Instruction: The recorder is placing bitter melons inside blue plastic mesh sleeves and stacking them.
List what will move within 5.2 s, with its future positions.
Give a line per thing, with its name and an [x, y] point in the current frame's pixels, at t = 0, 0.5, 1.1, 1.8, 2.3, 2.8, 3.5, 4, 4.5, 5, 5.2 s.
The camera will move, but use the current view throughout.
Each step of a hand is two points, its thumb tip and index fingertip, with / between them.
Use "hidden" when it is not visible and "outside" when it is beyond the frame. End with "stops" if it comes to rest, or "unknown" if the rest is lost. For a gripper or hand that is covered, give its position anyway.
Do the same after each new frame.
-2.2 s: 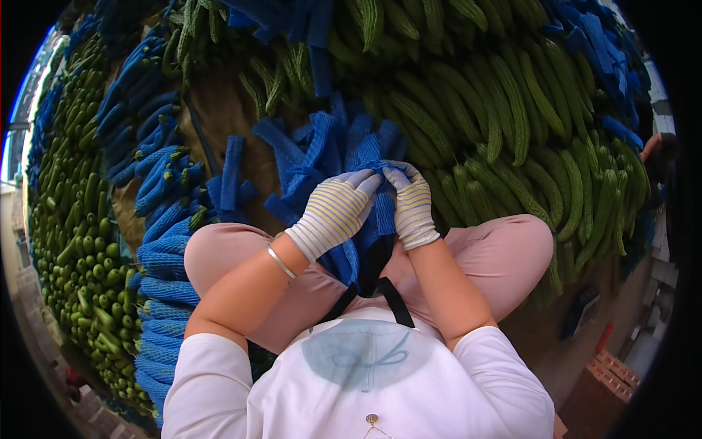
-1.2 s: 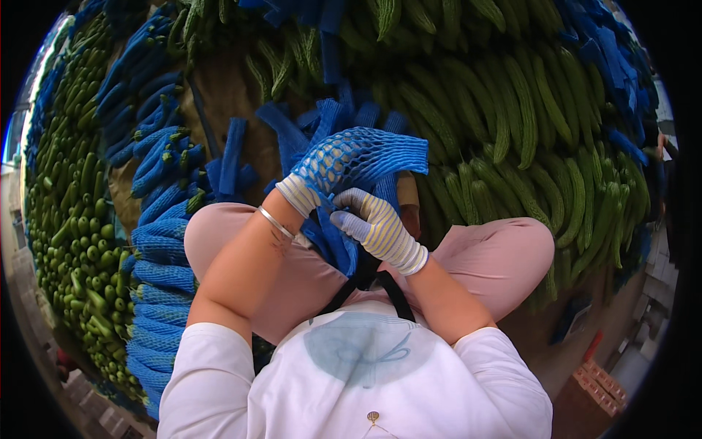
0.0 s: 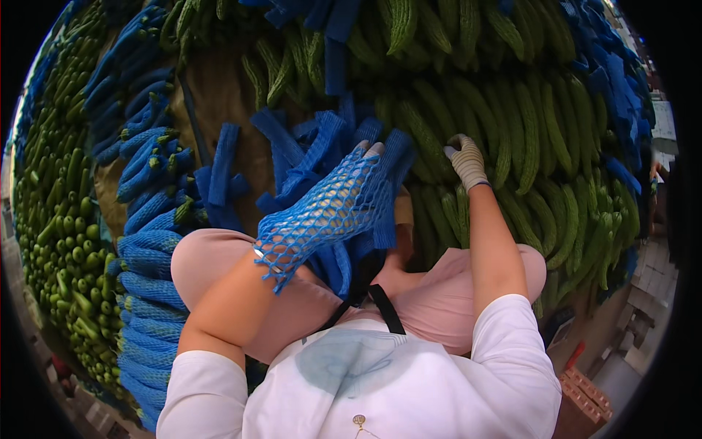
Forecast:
blue mesh sleeve: [326, 214] [322, 226] [324, 212] [381, 188] [373, 232] [346, 207] [142, 187] [151, 236] [151, 236] [118, 236] [110, 249]
green bitter melon: [421, 134] [421, 130] [376, 176] [379, 182] [366, 200] [347, 197] [145, 187] [154, 235] [154, 235] [119, 233] [110, 249]
left hand: [370, 209]/[376, 150] [366, 227]/[380, 177] [377, 220]/[385, 175] [371, 256]/[385, 221] [352, 201]/[352, 182] [344, 179]/[333, 156] [116, 194]/[124, 202] [168, 242]/[154, 232] [156, 271]/[150, 248] [131, 250]/[128, 226] [134, 219]/[134, 200]
right hand: [440, 156]/[451, 139] [429, 160]/[442, 144] [392, 191]/[373, 183] [417, 162]/[399, 163] [387, 203]/[364, 187] [363, 216]/[359, 181] [376, 193]/[373, 180] [371, 198]/[367, 185] [367, 206]/[363, 192] [351, 214]/[348, 201] [348, 215]/[347, 202]

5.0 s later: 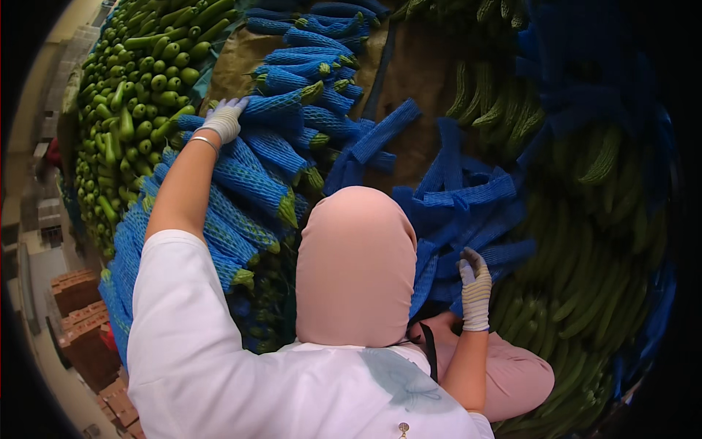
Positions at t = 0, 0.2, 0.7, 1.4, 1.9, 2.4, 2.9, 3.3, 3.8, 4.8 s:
blue mesh sleeve: [270, 106] [286, 119] [286, 119] [286, 119] [303, 110] [277, 109] [279, 116] [279, 116] hidden hidden
green bitter melon: [275, 105] [292, 120] [292, 120] [292, 120] [308, 111] [284, 110] [285, 118] [285, 118] hidden hidden
bitter melon in blue mesh: [302, 88] [302, 88] [308, 122] [292, 102] [309, 86] [309, 86] [313, 97] [318, 98] hidden hidden
left hand: [231, 122]/[246, 100] [260, 100]/[274, 84] [286, 121]/[290, 106] [244, 90]/[261, 72] [280, 112]/[296, 95] [242, 118]/[257, 94] [280, 86]/[296, 65] [249, 102]/[255, 82] [462, 161]/[490, 137] [510, 296]/[529, 264]
right hand: [462, 262]/[465, 250] [461, 262]/[464, 250] [462, 268]/[466, 255] [459, 267]/[463, 255] [456, 269]/[460, 257] [451, 269]/[455, 257] [450, 271]/[453, 259] [451, 273]/[456, 261] [455, 251]/[476, 235] [499, 301]/[521, 267]

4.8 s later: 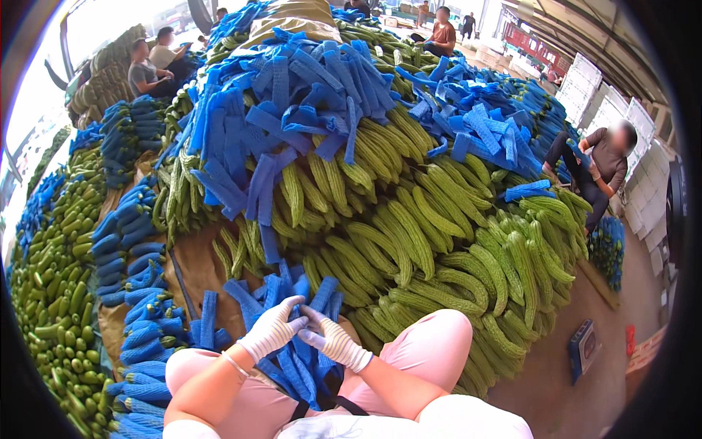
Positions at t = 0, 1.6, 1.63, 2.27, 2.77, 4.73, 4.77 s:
blue mesh sleeve: [297, 315] [336, 314] [333, 315] [315, 319] [300, 312] [290, 343] [295, 338]
green bitter melon: [314, 274] [314, 274] [314, 274] [314, 274] [314, 274] [312, 301] [313, 304]
left hand: [306, 324]/[301, 299] [323, 341]/[329, 329] [320, 337]/[325, 326] [310, 326]/[313, 315] [320, 308]/[332, 293] [292, 322]/[299, 304] [293, 328]/[300, 308]
right hand: [301, 333]/[305, 306] [330, 314]/[330, 313] [330, 314]/[331, 310] [306, 336]/[303, 329] [285, 358]/[279, 353] [317, 294]/[317, 294] [318, 291]/[318, 292]

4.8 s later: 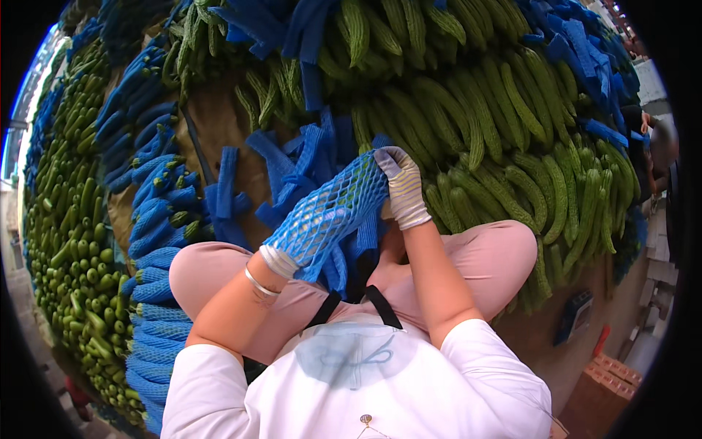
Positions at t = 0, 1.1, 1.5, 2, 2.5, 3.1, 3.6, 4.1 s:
blue mesh sleeve: [331, 209] [351, 214] [287, 186] [153, 248] hidden hidden hidden hidden
green bitter melon: [362, 168] [347, 194] [295, 177] [157, 247] hidden hidden hidden hidden
blue mesh sleeve: hidden hidden hidden hidden [368, 173] [359, 185] [330, 194] [371, 176]
left hand: [348, 209]/[356, 178] [322, 183]/[317, 172] [275, 151]/[280, 149] [152, 251]/[133, 258] [174, 172]/[170, 150] [360, 196]/[363, 165] [379, 237]/[394, 218] [339, 172]/[346, 159]
right hand: [377, 154]/[376, 156] [355, 195]/[345, 184] [338, 207]/[334, 172] [358, 193]/[356, 179] [346, 197]/[354, 174] [358, 194]/[350, 182] [355, 197]/[346, 192] [343, 206]/[345, 199]

